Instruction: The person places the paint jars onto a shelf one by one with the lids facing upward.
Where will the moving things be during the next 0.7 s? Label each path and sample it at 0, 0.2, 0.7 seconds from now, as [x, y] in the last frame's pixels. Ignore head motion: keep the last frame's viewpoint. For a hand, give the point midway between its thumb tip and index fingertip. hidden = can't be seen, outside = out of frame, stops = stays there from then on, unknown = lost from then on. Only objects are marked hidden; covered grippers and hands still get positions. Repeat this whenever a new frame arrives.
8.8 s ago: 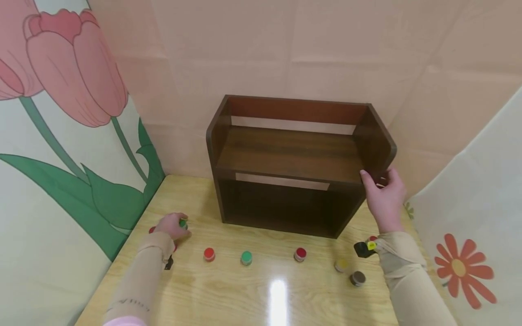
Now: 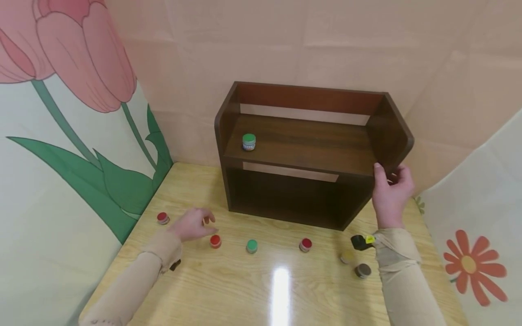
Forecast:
left hand: [229, 227] [229, 233] [230, 245]

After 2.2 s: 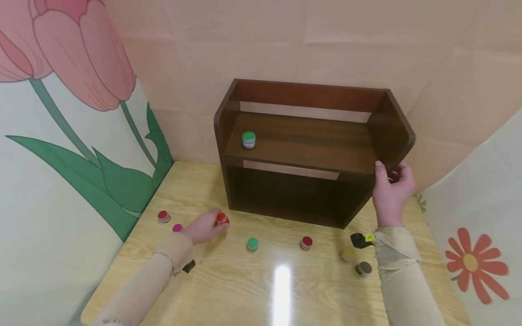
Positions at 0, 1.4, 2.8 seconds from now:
bright red-lidded paint jar: [222, 219] [229, 202] [263, 161]
left hand: [239, 223] [244, 208] [278, 166]

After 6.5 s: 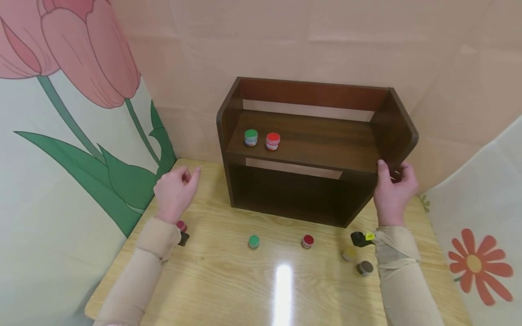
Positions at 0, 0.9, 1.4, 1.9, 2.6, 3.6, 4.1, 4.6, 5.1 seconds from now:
dark red-lidded paint jar: hidden [168, 214] [168, 214] [168, 214] [166, 212] [166, 216] [163, 212] [171, 201] [186, 197]
left hand: [206, 177] [181, 195] [173, 198] [180, 197] [182, 208] [182, 214] [180, 209] [187, 199] [203, 196]

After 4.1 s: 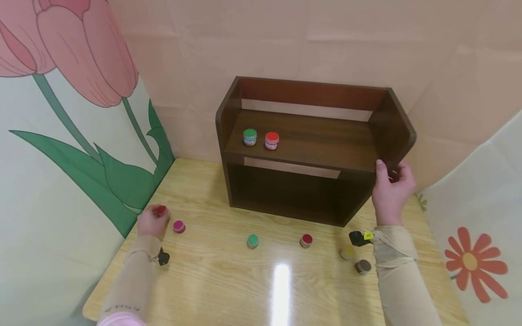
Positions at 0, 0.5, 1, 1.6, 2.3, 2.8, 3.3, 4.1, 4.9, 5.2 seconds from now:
dark red-lidded paint jar: [161, 212] [169, 201] [185, 197] [197, 198] [214, 202] [223, 203] [230, 207] [244, 206] [257, 202] [262, 202]
left hand: [178, 209] [185, 199] [201, 196] [214, 199] [230, 205] [240, 207] [248, 209] [261, 209] [274, 206] [278, 206]

